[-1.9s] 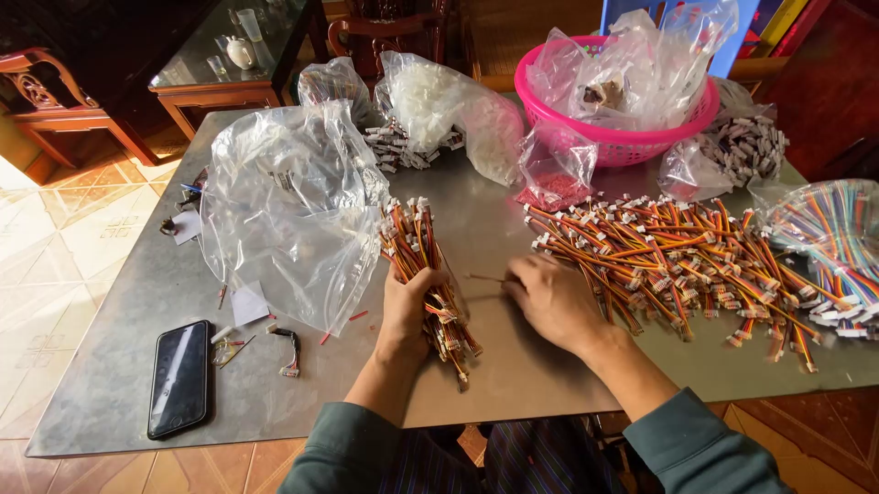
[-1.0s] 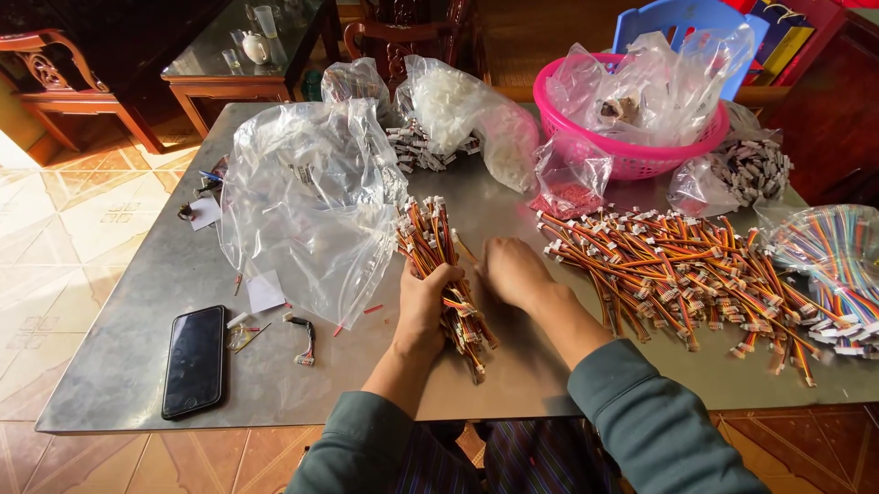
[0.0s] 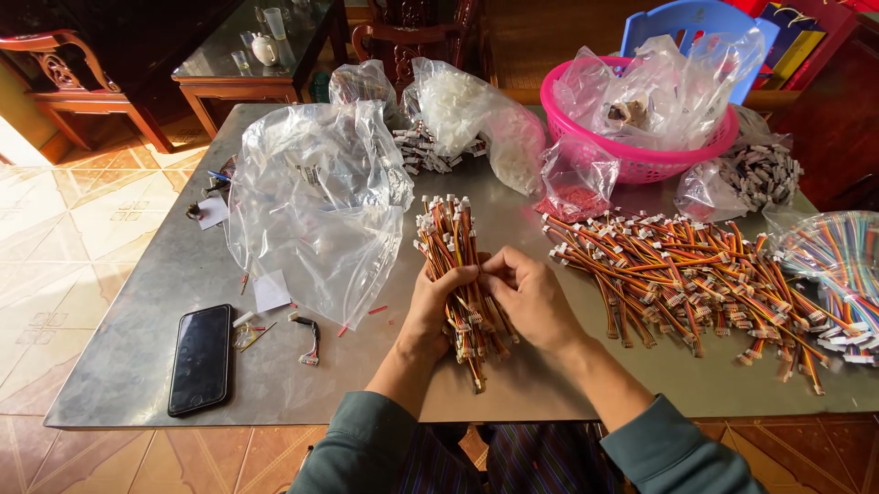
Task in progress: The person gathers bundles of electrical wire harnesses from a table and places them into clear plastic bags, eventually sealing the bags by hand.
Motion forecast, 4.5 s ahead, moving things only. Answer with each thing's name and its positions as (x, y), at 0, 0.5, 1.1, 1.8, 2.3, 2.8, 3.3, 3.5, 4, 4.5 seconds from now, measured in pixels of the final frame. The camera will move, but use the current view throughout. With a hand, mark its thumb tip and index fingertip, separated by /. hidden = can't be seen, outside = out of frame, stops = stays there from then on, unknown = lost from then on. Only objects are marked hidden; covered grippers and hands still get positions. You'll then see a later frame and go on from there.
large bundle of orange wire harnesses: (457, 285) (450, 273) (447, 277) (465, 279) (476, 278) (479, 277) (483, 277) (478, 274) (487, 269) (502, 278)
single orange wire harness: hidden hidden hidden hidden (514, 320) (508, 349) (521, 250) (512, 287) hidden hidden
left hand: (475, 270)/(464, 253) (479, 261)/(457, 257) (466, 256)/(462, 262) (482, 253)/(475, 258) (487, 244)/(484, 253) (503, 255)/(487, 257) (504, 249)/(492, 248) (505, 246)/(488, 243) (528, 263)/(495, 253) (525, 294)/(489, 241)
right hand: (481, 278)/(476, 268) (468, 318)/(459, 315) (489, 333)/(487, 330) (492, 333)/(483, 328) (546, 337)/(529, 320) (534, 353)/(521, 346) (551, 271)/(548, 269) (520, 295)/(514, 291) (546, 275)/(506, 270) (516, 280)/(488, 287)

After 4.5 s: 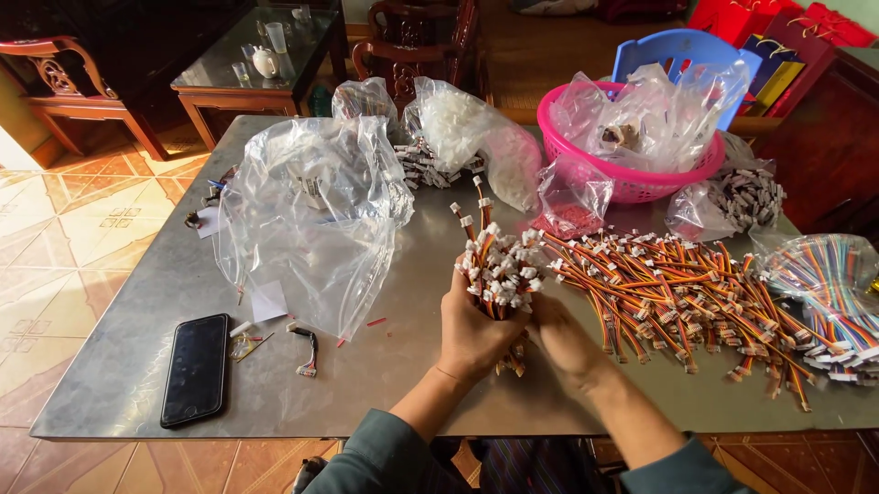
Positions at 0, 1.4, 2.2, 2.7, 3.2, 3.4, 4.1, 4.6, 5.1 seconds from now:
large bundle of orange wire harnesses: (501, 291) (513, 297) (506, 288) (504, 286) (491, 282) (467, 263) (465, 282) (446, 265) (485, 285)
single orange wire harness: hidden (505, 228) (608, 148) hidden hidden hidden hidden hidden hidden
single orange wire harness: hidden hidden hidden hidden hidden hidden (492, 347) (508, 326) (546, 236)
left hand: (524, 306)/(490, 254) (533, 313)/(501, 240) (531, 298)/(496, 255) (526, 294)/(502, 261) (505, 294)/(489, 251) (501, 259)/(486, 231) (475, 239)/(473, 253) (438, 223)/(440, 228) (505, 255)/(524, 239)
right hand: (515, 293)/(487, 300) (507, 194)/(508, 178) (687, 104)/(707, 112) (535, 192)/(519, 163) (457, 309)/(465, 198) (501, 290)/(526, 198) (561, 327)/(531, 305) (543, 335)/(556, 351) (583, 298)/(587, 294)

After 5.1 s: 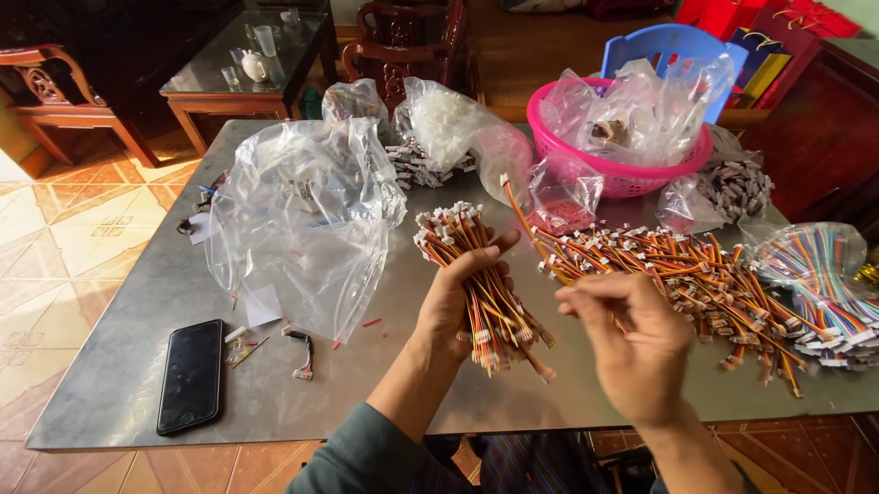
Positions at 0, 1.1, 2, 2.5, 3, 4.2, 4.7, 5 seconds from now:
large bundle of orange wire harnesses: (478, 285) (450, 272) (426, 266) (443, 271) (433, 268) (489, 290) (568, 332) (520, 354)
single orange wire harness: hidden hidden (539, 284) (569, 260) (798, 169) hidden hidden hidden
left hand: (497, 255)/(515, 238) (465, 239)/(466, 235) (432, 230)/(426, 219) (450, 237)/(447, 234) (443, 237)/(434, 223) (523, 264)/(491, 253) (561, 355)/(538, 351) (534, 385)/(503, 376)
right hand: (574, 296)/(577, 292) (617, 267)/(620, 275) (594, 299)/(588, 294) (632, 277)/(627, 280) (740, 248)/(738, 265) (594, 286)/(519, 280) (540, 332)/(574, 257) (647, 363)/(611, 236)

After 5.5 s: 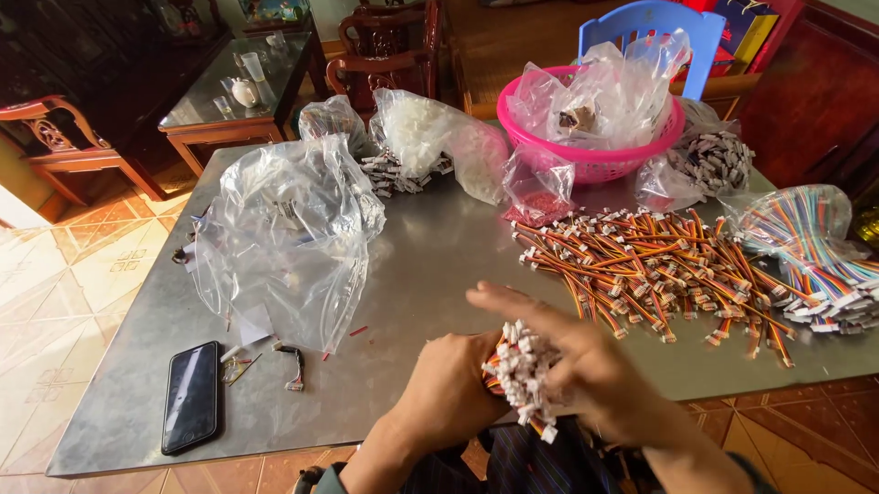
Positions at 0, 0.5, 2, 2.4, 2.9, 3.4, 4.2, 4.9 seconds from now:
large bundle of orange wire harnesses: (514, 377) (492, 402) (495, 310) (497, 320) (508, 320) (509, 313) (493, 310) (490, 333)
clear plastic bag: (297, 283) (297, 283) (347, 255) (365, 272) (375, 267) (448, 247) (427, 287) (470, 316)
left hand: (511, 380)/(492, 375) (491, 412)/(494, 405) (385, 256)/(390, 257) (423, 272)/(430, 265) (434, 276)/(436, 275) (443, 308)/(435, 252) (533, 413)/(558, 368) (391, 264)/(393, 268)
right hand: (536, 384)/(481, 300) (533, 389)/(512, 385) (464, 339)/(435, 314) (472, 343)/(481, 310) (476, 332)/(478, 304) (465, 332)/(482, 302) (471, 322)/(447, 290) (450, 338)/(475, 354)

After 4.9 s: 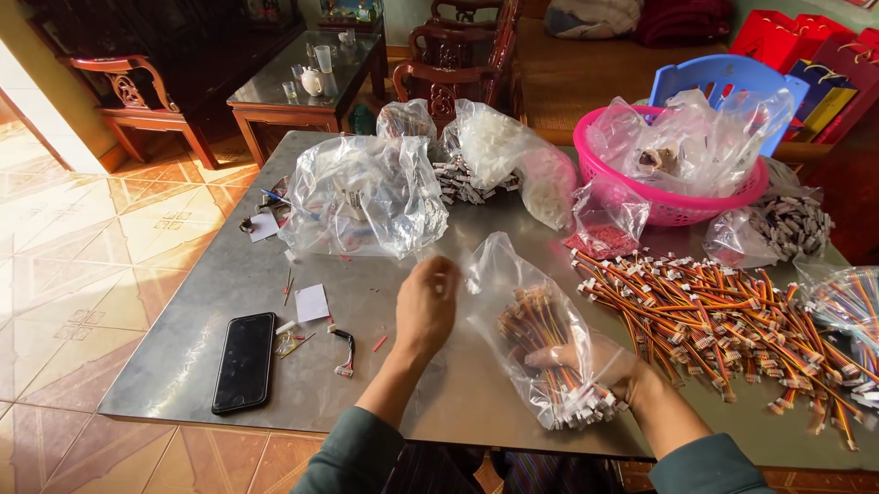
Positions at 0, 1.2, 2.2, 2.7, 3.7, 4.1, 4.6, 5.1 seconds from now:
large bundle of orange wire harnesses: (552, 354) (516, 319) (481, 316) (429, 290) (398, 302) stops
clear plastic bag: (538, 333) (520, 322) (501, 324) (442, 305) (410, 311) (422, 312) stops
small bundle of orange wire harnesses: hidden hidden hidden hidden (654, 311) (660, 305) (610, 317) (632, 321)
left hand: (459, 267)/(458, 272) (645, 418)/(674, 425) (478, 273)/(501, 283) (458, 219)/(424, 253) (432, 273)/(421, 289) (621, 370)/(603, 333) (603, 334)/(560, 290) (667, 317)/(570, 271)
right hand: (512, 352)/(531, 373) (489, 343)/(513, 336) (468, 323)/(474, 309) (433, 327)/(440, 304) (463, 332)/(462, 299) (634, 307)/(669, 277) (587, 306)/(605, 285) (652, 325)/(635, 322)

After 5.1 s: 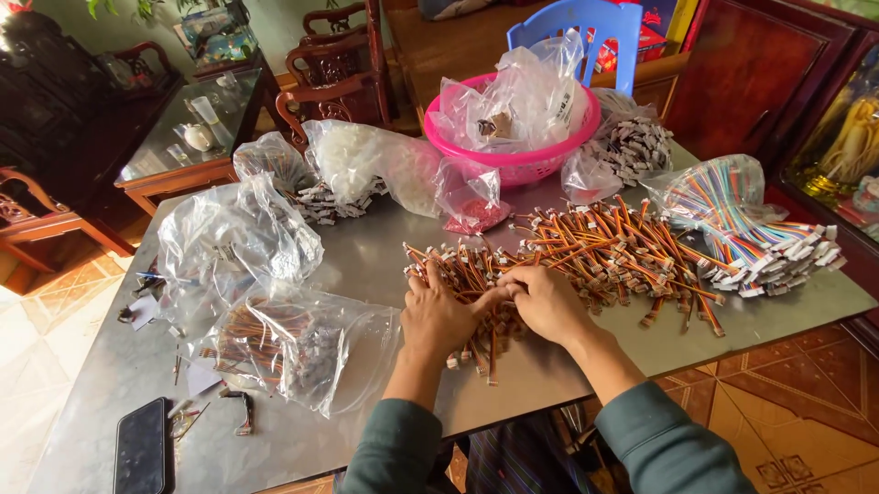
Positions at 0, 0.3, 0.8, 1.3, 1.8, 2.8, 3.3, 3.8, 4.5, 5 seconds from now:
small bundle of orange wire harnesses: (471, 295) (474, 293) (476, 290) (477, 284) (472, 275) (455, 283) (448, 291) (419, 247) (442, 279) (437, 282)
single orange wire harness: hidden hidden hidden hidden hidden hidden (500, 312) (490, 284) (495, 260) (475, 294)
left hand: (505, 280)/(428, 261) (492, 301)/(432, 257) (486, 283)/(430, 254) (517, 278)/(438, 246) (490, 294)/(434, 251) (465, 289)/(447, 287) (462, 289)/(457, 288) (421, 252)/(404, 245) (455, 274)/(447, 265) (452, 262)/(435, 264)
right hand: (511, 287)/(499, 288) (515, 295)/(507, 287) (525, 288)/(514, 289) (525, 285)/(507, 276) (541, 273)/(538, 274) (544, 268)/(544, 258) (513, 269)/(528, 271) (506, 290)/(512, 295) (497, 270)/(498, 276) (466, 279)/(475, 289)

